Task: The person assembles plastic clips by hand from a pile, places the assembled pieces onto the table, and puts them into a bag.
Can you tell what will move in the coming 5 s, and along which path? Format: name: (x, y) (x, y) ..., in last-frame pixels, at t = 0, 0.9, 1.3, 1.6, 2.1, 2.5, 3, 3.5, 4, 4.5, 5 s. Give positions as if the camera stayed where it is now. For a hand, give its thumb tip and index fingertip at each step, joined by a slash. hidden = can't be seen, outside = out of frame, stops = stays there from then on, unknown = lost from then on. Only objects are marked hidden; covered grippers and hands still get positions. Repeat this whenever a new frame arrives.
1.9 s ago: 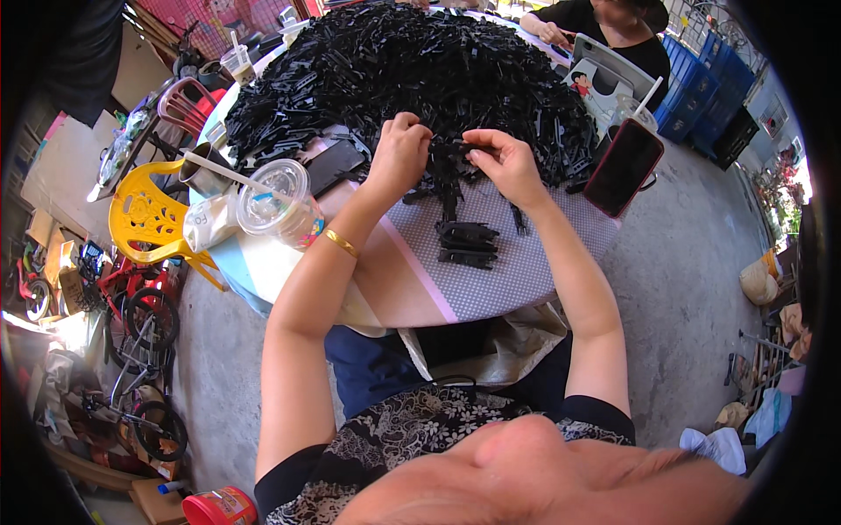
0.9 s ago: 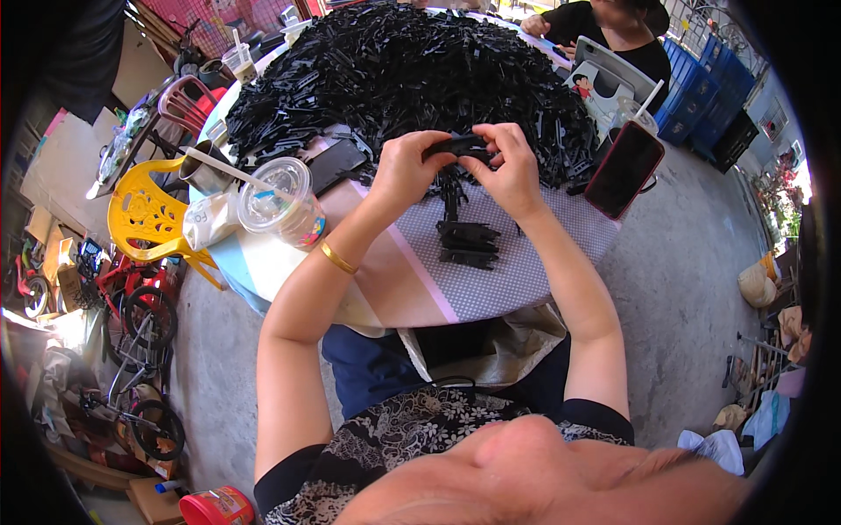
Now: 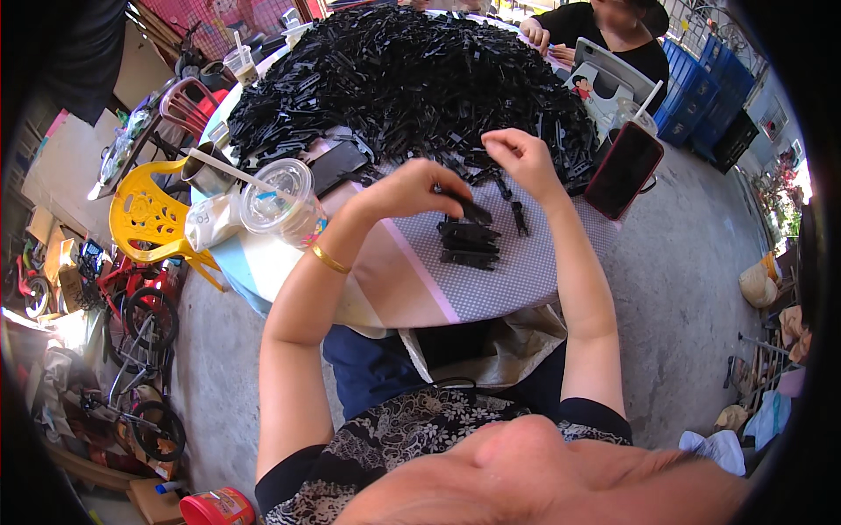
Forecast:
black plastic clip: (465, 206) (476, 219) stops
black plastic clip: hidden (449, 168) (446, 156) (451, 153) (466, 152) (462, 153) (437, 300) stops
left hand: (459, 207)/(466, 193) (445, 171)/(452, 161) (450, 147)/(455, 148) (457, 162)/(453, 145) (457, 157)/(459, 137) (452, 159)/(457, 136) (453, 220)/(464, 213) (446, 169)/(449, 152) (443, 133)/(441, 127) (418, 133)/(421, 126) (439, 137)/(443, 140)
right hand: (490, 148)/(483, 140) (478, 151)/(473, 139) (471, 164)/(465, 151) (468, 165)/(466, 149) (468, 166)/(474, 139) (468, 164)/(475, 143) (467, 207)/(456, 190) (477, 153)/(485, 153) (487, 138)/(492, 133) (479, 147)/(484, 142) (466, 165)/(466, 152)

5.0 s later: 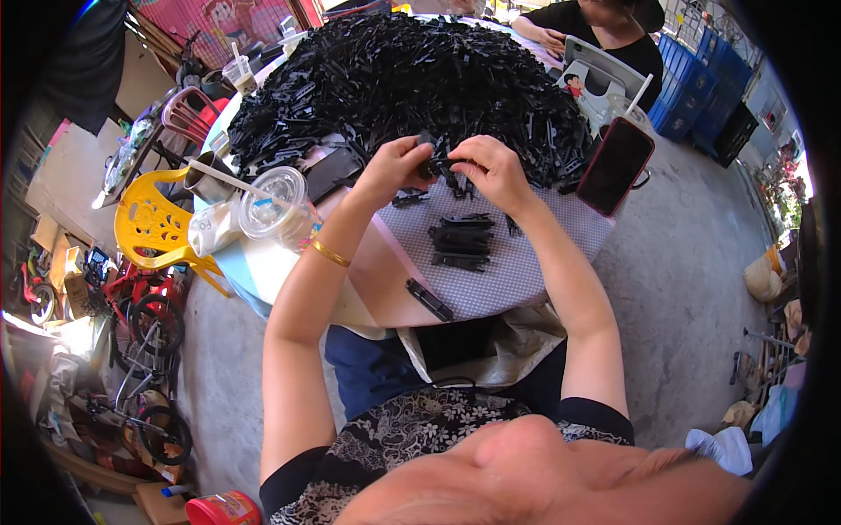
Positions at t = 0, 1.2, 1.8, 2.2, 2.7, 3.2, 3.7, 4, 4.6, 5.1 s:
black plastic clip: (432, 163) (447, 165) (447, 165) (448, 168) (444, 167) (442, 169) (452, 210) (451, 203) stops
left hand: (429, 141)/(433, 144) (437, 172)/(442, 155) (440, 177)/(445, 159) (442, 176)/(446, 162) (445, 176)/(447, 162) (441, 176)/(441, 164) (451, 208)/(454, 201) (429, 163)/(421, 152) (415, 166)/(406, 156) (424, 143)/(413, 125)
right hand: (455, 167)/(455, 154) (453, 176)/(457, 156) (455, 178)/(457, 158) (456, 180)/(459, 159) (456, 174)/(454, 160) (456, 177)/(453, 163) (470, 169)/(463, 163) (445, 186)/(455, 175) (450, 170)/(457, 165) (463, 153)/(468, 135)

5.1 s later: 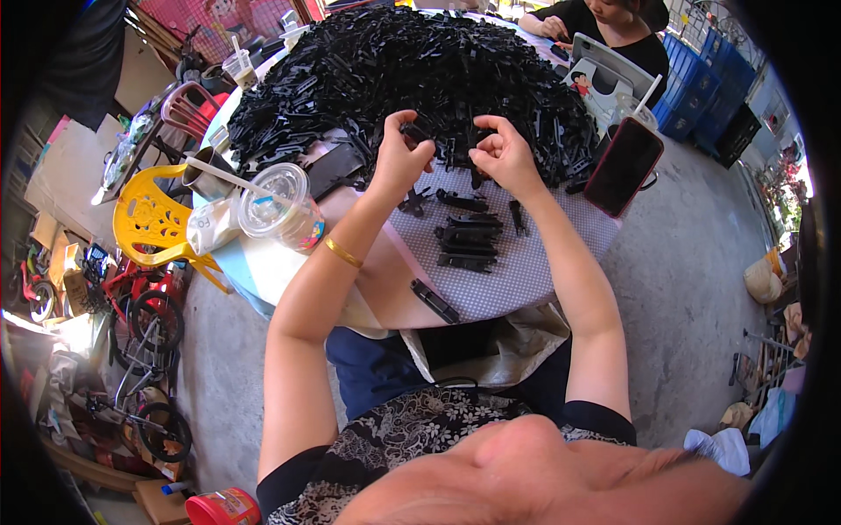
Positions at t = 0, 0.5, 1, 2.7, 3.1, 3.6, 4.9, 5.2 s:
black plastic clip: (415, 134) (448, 150) (457, 147) (495, 228) stops
black plastic clip: hidden hidden hidden (362, 133) (446, 151) (457, 156) (505, 234) (505, 234)
left hand: (431, 140)/(420, 121) (433, 142)/(435, 141) (448, 157)/(447, 137) (383, 140)/(354, 117) (428, 145)/(441, 142) (443, 164)/(444, 146) (393, 144)/(389, 135) (387, 148)/(391, 139)
right hand: (471, 151)/(476, 132) (474, 138)/(474, 136) (462, 154)/(472, 129) (461, 168)/(459, 148) (465, 157)/(462, 144) (459, 168)/(461, 139) (465, 175)/(457, 153) (470, 159)/(469, 126)

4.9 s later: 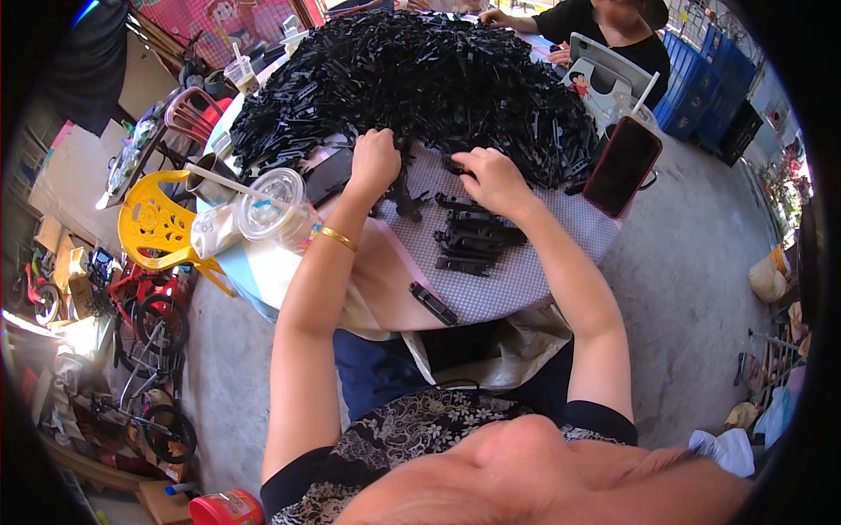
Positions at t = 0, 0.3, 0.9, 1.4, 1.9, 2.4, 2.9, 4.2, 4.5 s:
black plastic clip: hidden (400, 149) (450, 156) (449, 147) (447, 154) (457, 151) (459, 158) (467, 210) (467, 210)
black plastic clip: hidden hidden hidden hidden hidden hidden hidden (440, 166) (418, 174)
left hand: (394, 147)/(390, 139) (388, 152)/(391, 143) (443, 157)/(450, 141) (451, 156)/(446, 142) (441, 157)/(445, 141) (446, 162)/(445, 139) (445, 165)/(450, 144) (439, 161)/(443, 157) (433, 149)/(438, 153)
right hand: (465, 178)/(456, 156) (469, 162)/(468, 129) (466, 145)/(464, 140) (463, 146)/(468, 141) (465, 151)/(465, 144) (460, 161)/(468, 134) (463, 168)/(467, 151) (445, 171)/(443, 160) (448, 183)/(445, 167)

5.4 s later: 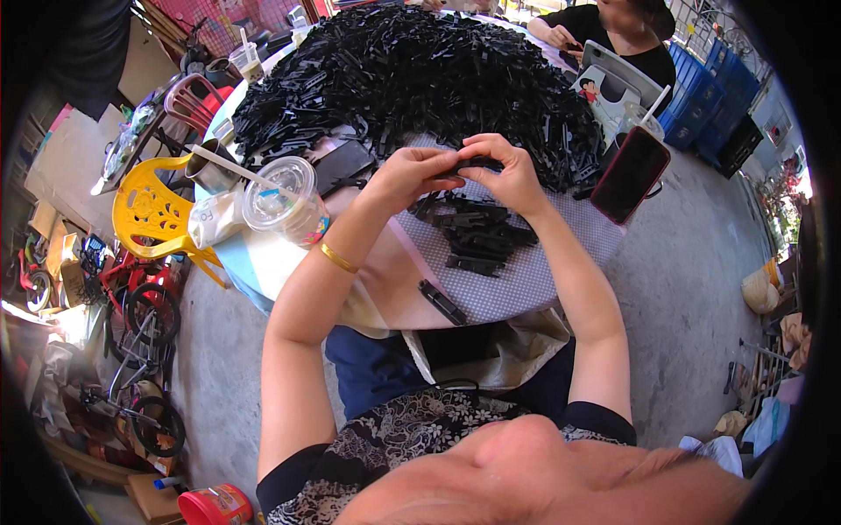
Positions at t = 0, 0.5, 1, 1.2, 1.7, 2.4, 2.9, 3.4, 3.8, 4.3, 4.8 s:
black plastic clip: (470, 164) (463, 157) (464, 159) (472, 201) (475, 203) (475, 203) (475, 203) (475, 203) hidden hidden hidden
black plastic clip: hidden hidden hidden hidden (457, 176) (454, 156) (464, 155) (468, 162) (464, 179) (464, 210) (453, 223)
left hand: (446, 148)/(457, 159) (454, 170)/(455, 147) (455, 169)/(459, 151) (464, 207)/(473, 189) (435, 145)/(447, 133) (453, 151)/(451, 152) (452, 168)/(452, 147) (455, 170)/(459, 151) (420, 204)/(400, 149) (446, 178)/(428, 143) (422, 156)/(440, 146)
right hand: (465, 174)/(463, 156) (468, 173)/(468, 149) (474, 166)/(472, 148) (483, 144)/(469, 139) (462, 183)/(458, 169) (468, 166)/(468, 156) (467, 165)/(472, 143) (469, 175)/(473, 154) (469, 185)/(472, 173) (473, 215)/(482, 209) (471, 180)/(482, 172)

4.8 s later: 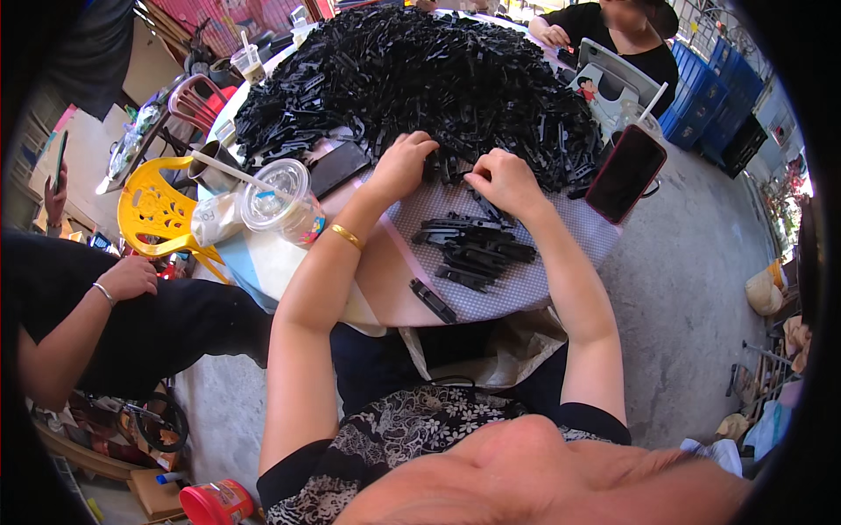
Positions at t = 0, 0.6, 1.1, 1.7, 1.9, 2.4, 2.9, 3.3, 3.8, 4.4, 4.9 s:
black plastic clip: hidden (427, 154) (450, 159) (458, 157) (463, 160) (459, 156) (491, 206) stops
black plastic clip: hidden hidden hidden hidden hidden hidden hidden hidden (464, 141) (455, 158) (467, 152)
left hand: (419, 157)/(438, 146) (423, 168)/(424, 148) (444, 170)/(448, 154) (453, 163)/(455, 142) (455, 166)/(458, 147) (451, 164)/(455, 146) (454, 193)/(455, 187) (455, 176)/(466, 161) (460, 144)/(456, 135) (463, 166)/(470, 142) (459, 162)/(463, 137)
right hand: (467, 180)/(479, 172) (476, 187)/(481, 180) (472, 163)/(479, 159) (465, 166)/(474, 144) (466, 174)/(469, 149) (472, 160)/(475, 147) (488, 189)/(482, 177) (487, 152)/(494, 145) (496, 143)/(488, 137) (472, 164)/(468, 153) (470, 165)/(476, 139)

